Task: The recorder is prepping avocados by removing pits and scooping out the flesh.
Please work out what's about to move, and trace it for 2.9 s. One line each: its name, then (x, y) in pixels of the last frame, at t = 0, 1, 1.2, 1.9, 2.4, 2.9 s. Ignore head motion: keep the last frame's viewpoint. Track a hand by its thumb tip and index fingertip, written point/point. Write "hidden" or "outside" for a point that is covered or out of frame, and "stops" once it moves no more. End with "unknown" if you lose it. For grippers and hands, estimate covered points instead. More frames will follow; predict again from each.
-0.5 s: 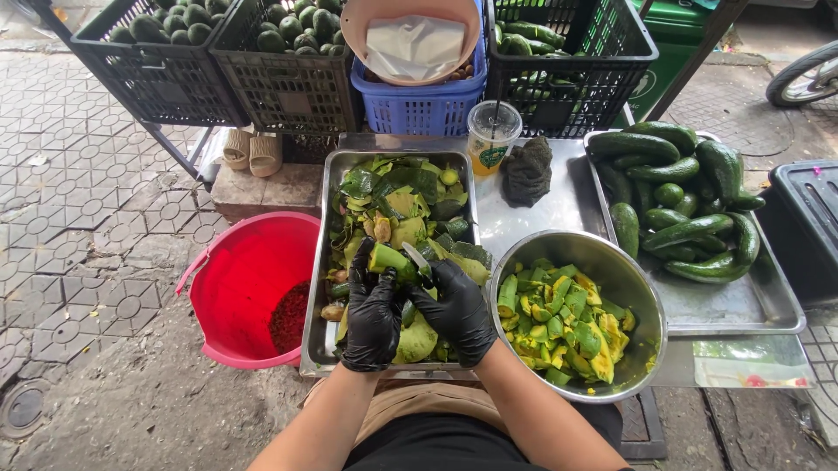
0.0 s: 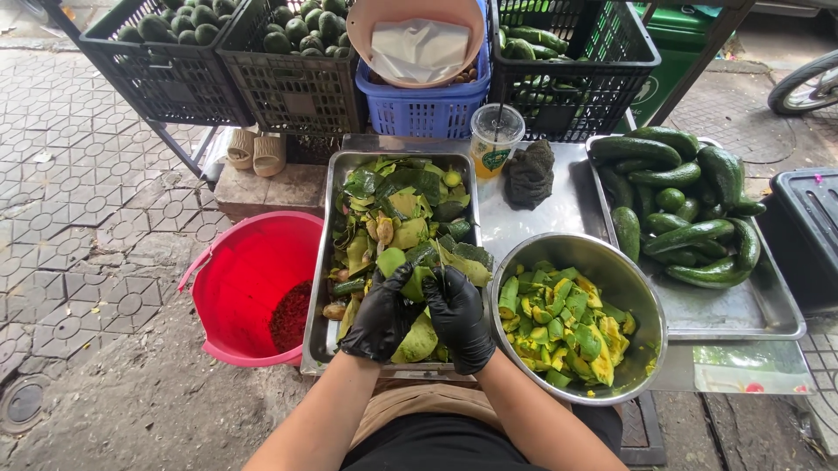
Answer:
green avocado piece: (401, 270) (378, 268) (369, 264) (361, 282) (403, 259) (523, 271)
small knife with orange handle: (439, 277) (402, 276) (394, 277) (423, 248) (490, 314) hidden
left hand: (398, 273)/(402, 259) (380, 266)/(366, 241) (373, 265)/(352, 241) (348, 269)/(362, 266) (391, 248)/(406, 241) (523, 288)/(526, 252)
right hand: (428, 282)/(426, 273) (402, 295)/(406, 269) (396, 291)/(396, 278) (419, 265)/(422, 264) (482, 276)/(473, 272) (550, 311)/(544, 278)

